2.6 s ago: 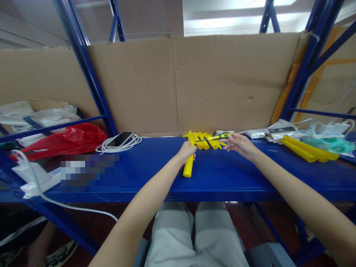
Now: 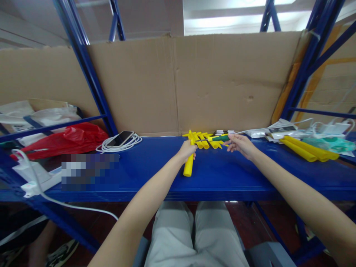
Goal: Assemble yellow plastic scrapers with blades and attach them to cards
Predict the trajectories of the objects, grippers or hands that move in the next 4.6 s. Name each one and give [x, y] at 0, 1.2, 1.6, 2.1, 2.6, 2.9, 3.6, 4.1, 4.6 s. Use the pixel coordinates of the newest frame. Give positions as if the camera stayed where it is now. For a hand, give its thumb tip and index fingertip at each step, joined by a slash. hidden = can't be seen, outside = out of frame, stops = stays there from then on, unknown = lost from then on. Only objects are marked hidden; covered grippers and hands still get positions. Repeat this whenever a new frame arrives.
yellow plastic scraper: [190, 158] [190, 157] [190, 157] [191, 158] [191, 157] [192, 157] [195, 152] stops
green and yellow screwdriver: [216, 139] [216, 144] [216, 145] [218, 146] [218, 148] [221, 149] stops
right hand: [226, 134]/[226, 139] [219, 148]/[221, 146] [220, 148]/[220, 145] [218, 151]/[220, 150] [219, 150]/[221, 150] [223, 152]/[221, 149] [232, 142]/[228, 144] [229, 139]/[229, 142] [232, 144]/[227, 143]

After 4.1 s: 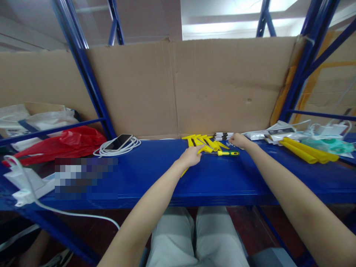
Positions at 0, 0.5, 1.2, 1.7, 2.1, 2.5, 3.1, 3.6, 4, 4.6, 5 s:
right hand: [229, 142]/[229, 145] [232, 146]/[227, 145] [232, 148]/[230, 149] [226, 142]/[227, 144] [207, 146]/[209, 147] [207, 147]/[208, 149] [207, 148]/[208, 149] [207, 147]/[207, 143] [207, 145]/[206, 142] [208, 142]/[208, 140] [205, 141]/[208, 140]

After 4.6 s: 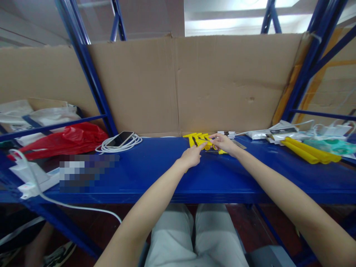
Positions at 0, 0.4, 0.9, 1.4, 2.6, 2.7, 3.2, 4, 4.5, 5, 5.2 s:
left hand: [200, 155]/[205, 142] [198, 155]/[205, 141] [204, 148]/[200, 133] [205, 149]/[201, 135] [206, 152]/[204, 137] [207, 153]/[205, 137] [208, 152]/[207, 138] [208, 152]/[206, 138] [208, 153]/[206, 138] [208, 151]/[208, 137] [207, 148]/[206, 134]
right hand: [209, 140]/[209, 139] [206, 139]/[209, 139] [238, 145]/[237, 147] [236, 145]/[234, 146] [235, 146]/[234, 148] [235, 146]/[235, 148] [223, 134]/[222, 136] [208, 138]/[210, 138] [208, 138]/[205, 134] [209, 137]/[207, 137] [211, 131]/[208, 136]

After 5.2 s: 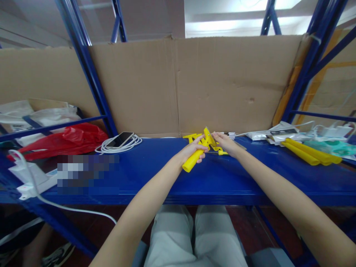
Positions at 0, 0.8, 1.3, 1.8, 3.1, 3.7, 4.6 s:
green and yellow screwdriver: [223, 153] [226, 153] [225, 151] [224, 145] [224, 143] [224, 138] [221, 136]
left hand: [207, 149]/[206, 135] [202, 148]/[199, 136] [201, 151]/[198, 139] stops
right hand: [211, 132]/[208, 136] [229, 156]/[229, 153] [227, 154]/[227, 152] [224, 149]/[224, 148] [226, 147]/[225, 146] [223, 136]/[228, 135] [221, 136]/[227, 134]

